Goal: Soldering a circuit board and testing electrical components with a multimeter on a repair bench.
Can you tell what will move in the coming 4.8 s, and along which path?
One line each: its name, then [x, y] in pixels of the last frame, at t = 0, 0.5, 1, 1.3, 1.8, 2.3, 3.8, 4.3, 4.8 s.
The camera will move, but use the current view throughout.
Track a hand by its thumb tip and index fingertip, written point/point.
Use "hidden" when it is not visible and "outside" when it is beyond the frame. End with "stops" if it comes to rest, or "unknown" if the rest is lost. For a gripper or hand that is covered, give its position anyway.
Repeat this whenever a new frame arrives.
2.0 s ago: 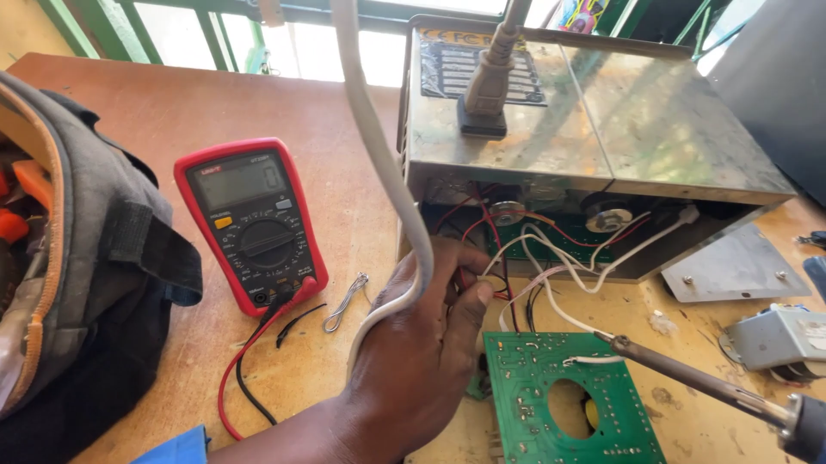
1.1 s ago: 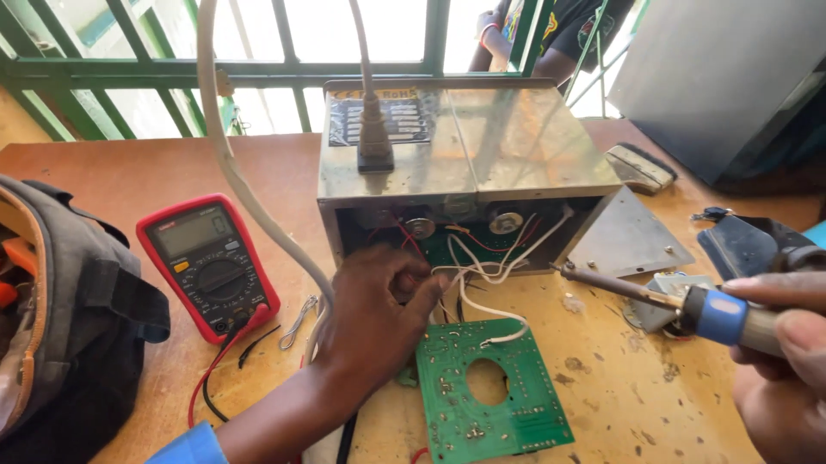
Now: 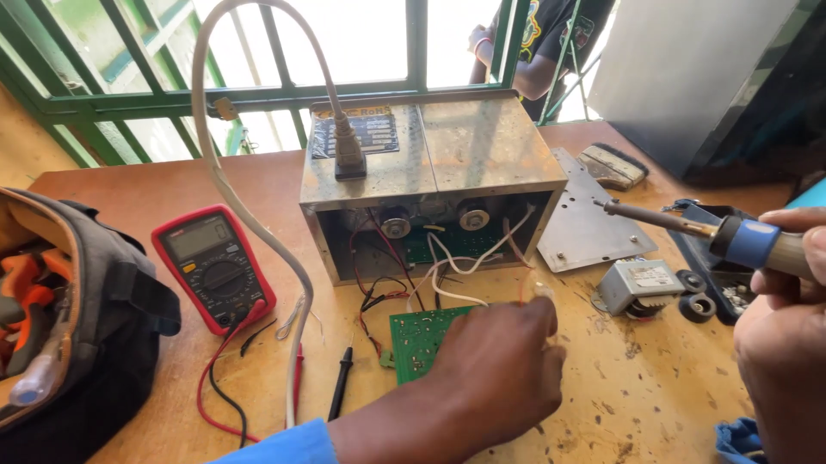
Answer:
soldering iron with blue and grey handle: [725, 237] outside [812, 267] [785, 253] hidden hidden hidden hidden hidden
red multimeter probe: [298, 380] [298, 380] [298, 380] [298, 380] [298, 380] [298, 380] hidden [326, 356] [332, 408]
left hand: [558, 352]/[536, 343] [601, 406]/[579, 324] outside [378, 410]/[360, 409] [259, 303]/[260, 305] [283, 308]/[276, 303] [326, 381]/[309, 373] [365, 398]/[342, 383] [334, 405]/[332, 388]
right hand: [815, 242]/[773, 230] outside outside [791, 292]/[749, 279] [550, 181]/[521, 215] [403, 329]/[416, 342] [409, 327]/[419, 334] [425, 276]/[441, 300] [418, 289]/[429, 305]

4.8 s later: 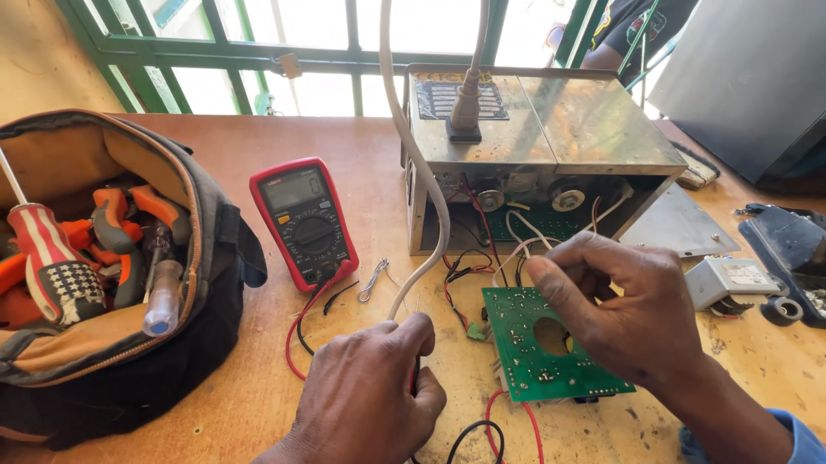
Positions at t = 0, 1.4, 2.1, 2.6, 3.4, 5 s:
red multimeter probe: [414, 380] [250, 249] [417, 332] [331, 260] hidden [527, 424]
black multimeter probe: hidden [694, 241] [606, 308] [601, 364] [685, 288] hidden
left hand: [420, 378]/[417, 360] [260, 263]/[249, 186] [455, 339]/[410, 320] [362, 264]/[347, 271] [290, 212]/[298, 232] [484, 454]/[523, 415]
right hand: [534, 266]/[539, 285] [662, 213]/[633, 199] [614, 336]/[571, 292] [542, 352]/[592, 181] [667, 333]/[616, 264] [560, 415]/[538, 403]

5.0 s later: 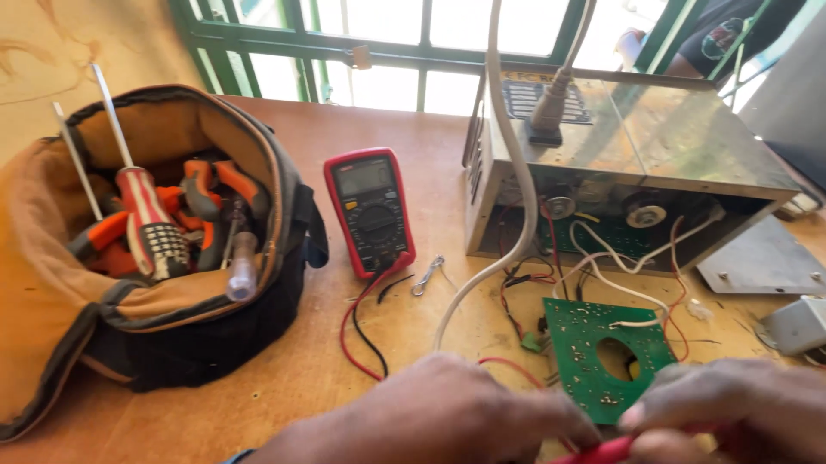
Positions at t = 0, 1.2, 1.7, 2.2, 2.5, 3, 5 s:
red multimeter probe: [607, 451] [593, 389] [746, 420] [658, 354] [655, 336] [691, 315] [664, 374]
black multimeter probe: hidden hidden [363, 258] [380, 198] [375, 203] [373, 214] [618, 412]
left hand: outside/[594, 440] [533, 459]/[575, 416] [410, 255]/[419, 235] [365, 246]/[395, 203] [363, 235]/[386, 215] [371, 238]/[384, 213] [573, 422]/[582, 430]
right hand: [641, 447]/[613, 431] outside/[593, 458] [792, 437]/[786, 451] [740, 372]/[627, 319] [723, 341]/[621, 304] [724, 309]/[649, 284] [643, 382]/[608, 365]

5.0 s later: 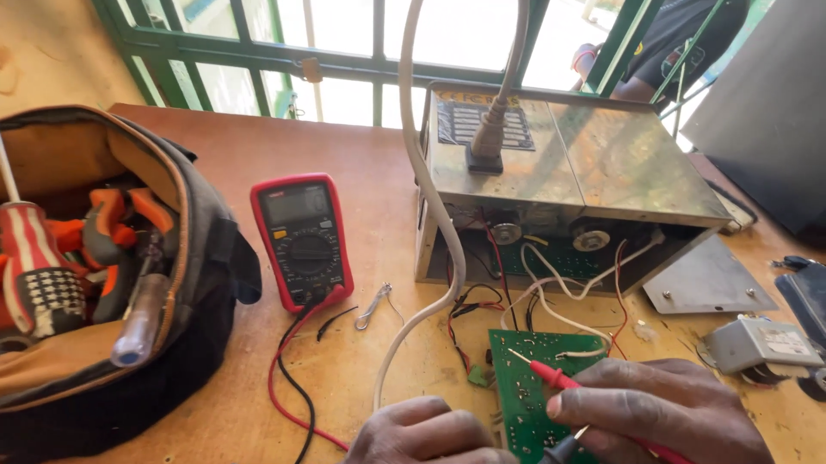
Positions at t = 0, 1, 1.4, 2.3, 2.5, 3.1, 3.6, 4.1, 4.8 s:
red multimeter probe: [600, 410] [667, 345] [656, 343] [645, 350] [644, 348] [645, 350] [647, 355] [647, 354] [664, 355]
black multimeter probe: [552, 456] [465, 383] [460, 378] [477, 391] [471, 387] [468, 385] [471, 381] [468, 384] [466, 386]
left hand: outside [495, 391]/[494, 352] [490, 383]/[492, 345] [505, 401]/[512, 360] [498, 392]/[507, 352] [493, 389]/[510, 350] [494, 388]/[506, 350] stops
right hand: [579, 420]/[546, 400] [614, 326]/[610, 301] [604, 322]/[604, 307] [615, 340]/[597, 332] [613, 335]/[600, 328] [612, 338]/[602, 330] [607, 340]/[597, 329] [609, 341]/[598, 329] [620, 332]/[600, 329]

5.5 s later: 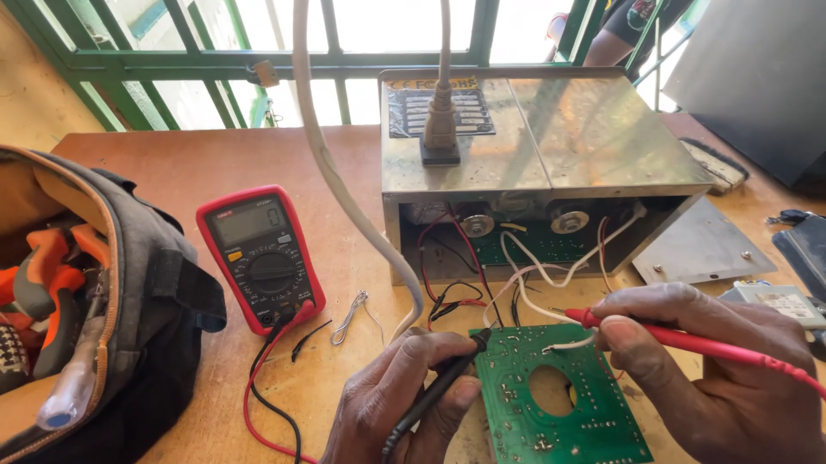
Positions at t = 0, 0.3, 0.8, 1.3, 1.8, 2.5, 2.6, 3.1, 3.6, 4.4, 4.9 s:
red multimeter probe: [661, 335] [665, 324] [658, 322] [645, 346] [644, 349] [643, 351] [639, 349] [647, 343] [637, 356] [639, 348] [631, 353]
black multimeter probe: [439, 384] [434, 386] [447, 376] [470, 382] [470, 355] [464, 354] [465, 353] [463, 355] [468, 359] stops
left hand: [473, 382]/[473, 348] [470, 385]/[470, 349] [472, 384]/[472, 339] [491, 389]/[494, 349] [489, 357]/[489, 329] [485, 351]/[487, 336] [486, 351]/[488, 338] [483, 352]/[485, 338] [491, 355]/[492, 342] [491, 353]/[494, 337] [497, 360]/[499, 341]
right hand: [606, 321]/[596, 315] [621, 310]/[615, 291] [608, 313]/[605, 286] [594, 342]/[579, 332] [595, 343]/[585, 332] [594, 337]/[589, 330] [593, 338]/[589, 328] [606, 336]/[600, 325] [591, 346]/[589, 336] [603, 342]/[592, 334] [589, 346]/[585, 335]

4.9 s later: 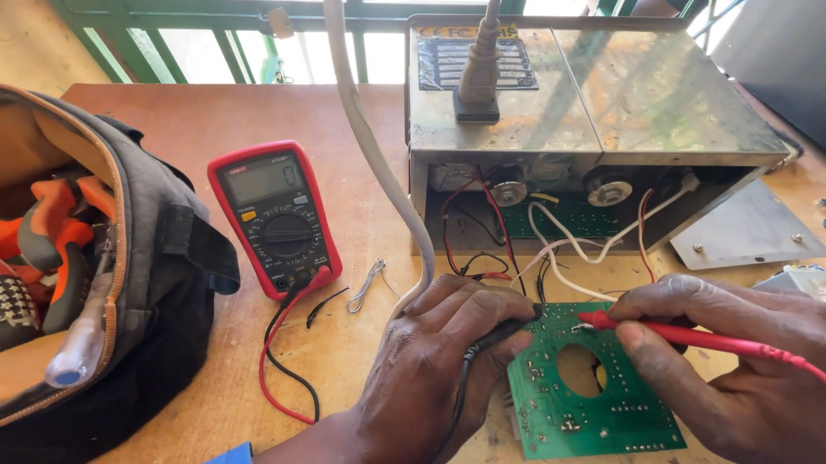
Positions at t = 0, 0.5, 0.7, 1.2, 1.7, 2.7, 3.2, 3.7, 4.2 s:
red multimeter probe: [671, 333] [659, 332] [657, 331] [653, 329] stops
right hand: [624, 323]/[618, 311] [608, 325]/[601, 310] [607, 324]/[601, 312] [598, 327]/[589, 312] [602, 314]/[592, 308] [601, 315]/[590, 306] [603, 312]/[594, 303] [601, 322]/[593, 312] [599, 321]/[589, 308]

